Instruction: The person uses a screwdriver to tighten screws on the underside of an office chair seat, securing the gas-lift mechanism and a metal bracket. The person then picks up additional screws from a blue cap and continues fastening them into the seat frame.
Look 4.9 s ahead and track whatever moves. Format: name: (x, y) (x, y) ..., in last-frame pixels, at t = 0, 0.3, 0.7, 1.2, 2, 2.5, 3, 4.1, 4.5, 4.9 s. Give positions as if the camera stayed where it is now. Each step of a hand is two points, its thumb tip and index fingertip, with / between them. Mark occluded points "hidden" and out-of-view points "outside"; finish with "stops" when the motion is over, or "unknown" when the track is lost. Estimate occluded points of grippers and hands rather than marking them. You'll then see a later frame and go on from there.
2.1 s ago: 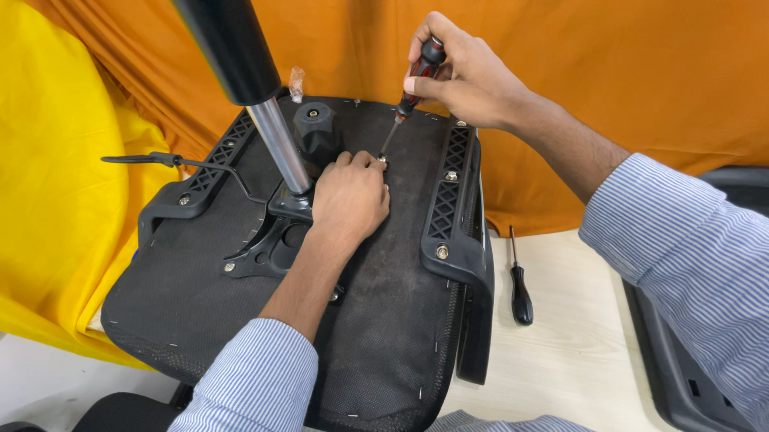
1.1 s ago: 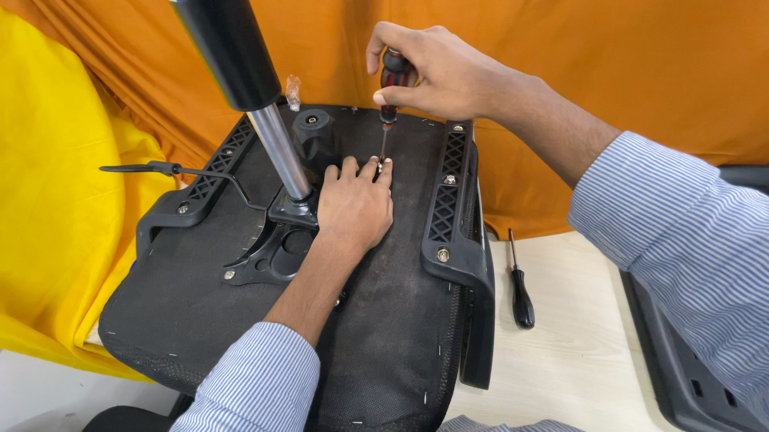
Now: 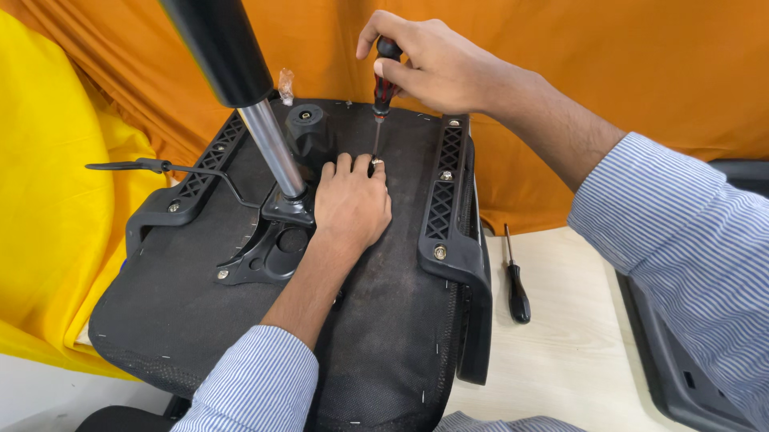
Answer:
red and black screwdriver: (382, 98) (381, 99) (373, 103) (372, 94) (381, 94) (388, 79) (370, 101) (388, 109) (440, 98) (446, 140)
left hand: (382, 192)/(374, 169) (382, 193)/(375, 170) (383, 192)/(375, 174) (369, 191)/(379, 167) (375, 198)/(378, 177) (351, 128)/(330, 67) (375, 60)/(357, 39) (384, 39)/(403, 79) (398, 158)/(401, 132) (398, 162)/(406, 136)
right hand: (380, 63)/(370, 51) (363, 66)/(378, 56) (364, 94)/(369, 74) (349, 46)/(358, 47) (377, 79)/(380, 60) (380, 71)/(383, 51) (374, 134)/(375, 121) (379, 148)/(381, 131) (412, 134)/(407, 125) (408, 137)/(417, 126)

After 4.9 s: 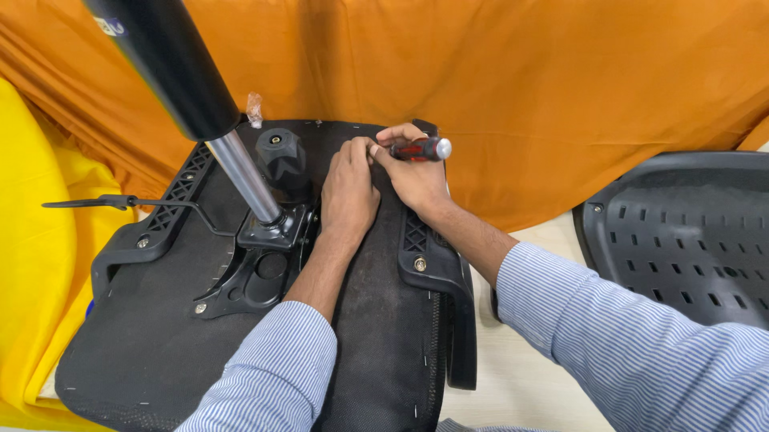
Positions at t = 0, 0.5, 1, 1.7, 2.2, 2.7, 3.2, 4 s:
red and black screwdriver: (408, 151) (399, 170) (394, 171) (398, 181) (403, 176) (417, 153) (405, 160) (401, 178)
left hand: (364, 176)/(370, 150) (365, 180)/(367, 156) (368, 173)/(363, 148) (364, 181)/(367, 150) (376, 179)/(369, 146) (379, 173)/(386, 157) (374, 169)/(378, 146) (361, 181)/(347, 153)
right hand: (372, 151)/(380, 140) (371, 161)/(378, 161) (370, 171)/(374, 168) (371, 180)/(377, 176) (372, 185)/(377, 177) (385, 172)/(390, 148) (390, 159)/(381, 154) (379, 181)/(380, 175)

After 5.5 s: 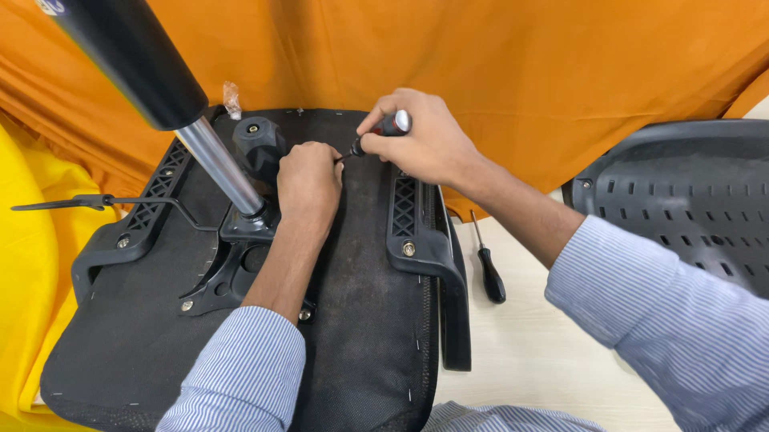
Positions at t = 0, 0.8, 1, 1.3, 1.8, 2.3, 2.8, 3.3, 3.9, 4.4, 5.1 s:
red and black screwdriver: (369, 140) (341, 116) (342, 113) (341, 110) (330, 110) (325, 108) (312, 96) (317, 102) (319, 107) (320, 100) (314, 100)
left hand: (340, 164)/(337, 160) (343, 160)/(329, 163) (343, 161)/(330, 165) (341, 161)/(334, 158) (334, 166)/(331, 157) (332, 162)/(321, 143) (320, 136)/(306, 104) (334, 62)/(327, 37) (302, 37)/(307, 52) (286, 25)/(316, 42) (265, 27)/(306, 37)
right hand: (368, 142)/(367, 136) (347, 116)/(339, 96) (346, 113)/(338, 90) (348, 108)/(338, 87) (317, 103)/(331, 81) (318, 94)/(329, 82) (304, 95)/(316, 61) (330, 152)/(331, 141) (336, 171)/(339, 165) stops

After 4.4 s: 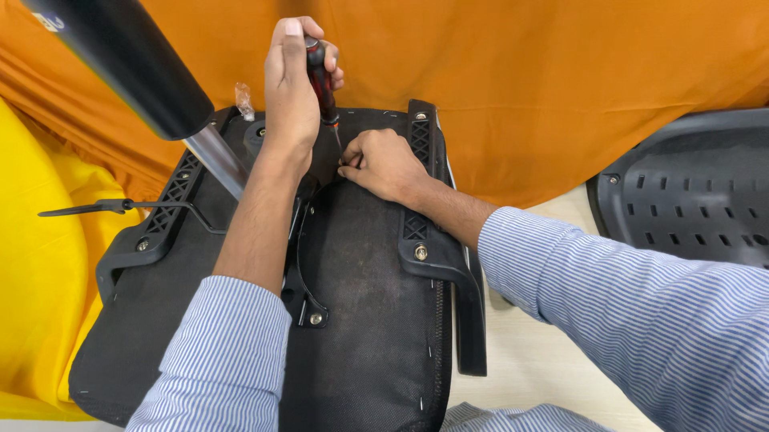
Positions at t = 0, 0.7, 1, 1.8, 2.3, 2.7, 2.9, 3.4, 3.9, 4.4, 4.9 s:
red and black screwdriver: (326, 102) (320, 102) (315, 109) (330, 109) (338, 107) (359, 111) (358, 111) (364, 112) (379, 99) (380, 101) (361, 101)
left hand: (288, 27)/(321, 42) (267, 30)/(310, 37) (277, 35)/(295, 54) (326, 47)/(328, 65) (301, 34)/(347, 64) (318, 38)/(366, 98) (314, 46)/(370, 107) (313, 51)/(372, 86) (372, 63)/(387, 64) (360, 50)/(391, 93) (338, 44)/(369, 79)
right hand: (346, 172)/(348, 165) (346, 174)/(352, 167) (346, 174)/(350, 167) (349, 174)/(350, 167) (348, 174)/(352, 169) (353, 173)/(357, 167) (353, 171)/(358, 168) (354, 171)/(357, 165) (358, 164)/(365, 161) (357, 167)/(363, 165) (352, 169)/(358, 163)

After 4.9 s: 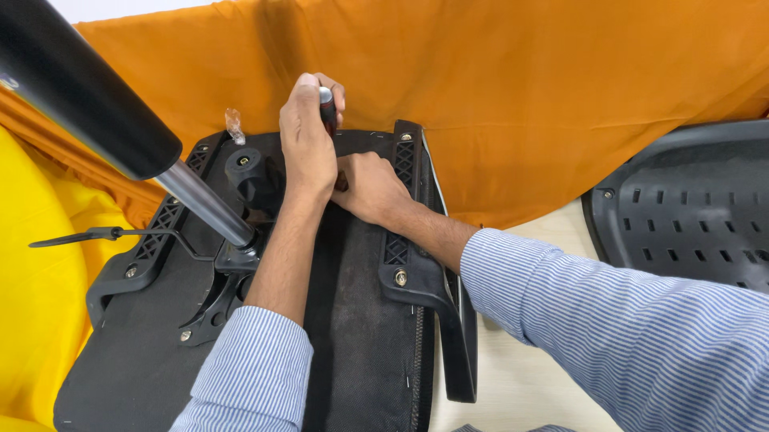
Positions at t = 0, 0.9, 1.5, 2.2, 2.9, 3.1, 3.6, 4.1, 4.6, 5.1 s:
red and black screwdriver: (330, 130) (299, 141) (325, 125) (315, 122) (324, 128) (330, 130) (319, 140) (338, 144) (310, 148) (310, 150)
left hand: (303, 76)/(338, 107) (312, 89)/(295, 106) (309, 80)/(329, 83) (289, 63)/(320, 53) (323, 175)/(313, 154) (337, 224)/(315, 191) (338, 224)/(316, 197) (339, 223)/(315, 199) (338, 225)/(319, 202) (339, 222)/(322, 199)
right hand: (332, 191)/(339, 185) (333, 190)/(338, 184) (330, 190)/(340, 186) (335, 141)/(346, 83) (322, 113)/(315, 92) (345, 119)/(326, 99) (293, 122)/(338, 117) (345, 141)/(339, 133) (297, 128)/(302, 115) (289, 129)/(313, 132)

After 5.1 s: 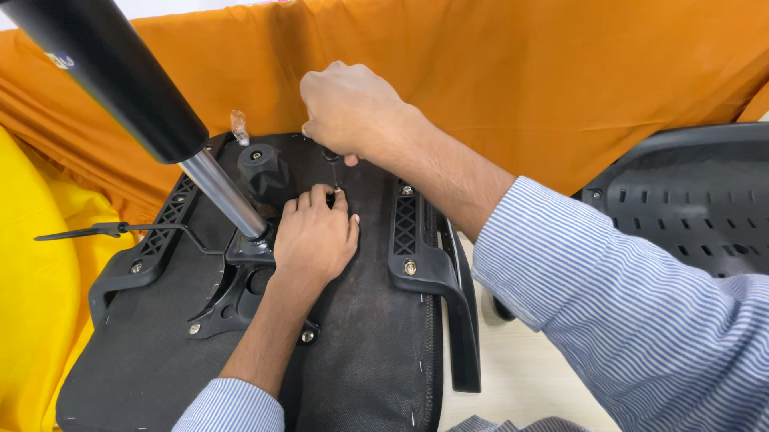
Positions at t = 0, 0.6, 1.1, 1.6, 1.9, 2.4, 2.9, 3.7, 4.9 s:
red and black screwdriver: (332, 144) (318, 135) (327, 126) (324, 125) (316, 127) (321, 128) (324, 127) (325, 131) (363, 127)
left hand: (355, 218)/(337, 195) (359, 216)/(340, 195) (297, 131)/(289, 107) (312, 78)/(322, 68) (290, 67)/(306, 65) (305, 76)/(319, 88) (312, 56)/(323, 50) (297, 58)/(319, 106) (358, 75)/(367, 82)
right hand: (313, 124)/(335, 127) (277, 98)/(269, 97) (317, 74)/(302, 85) (319, 98)/(304, 78) (340, 187)/(328, 174) (345, 190)/(339, 182) (342, 192)/(340, 185) (342, 191)/(344, 186) (343, 191)/(356, 187)

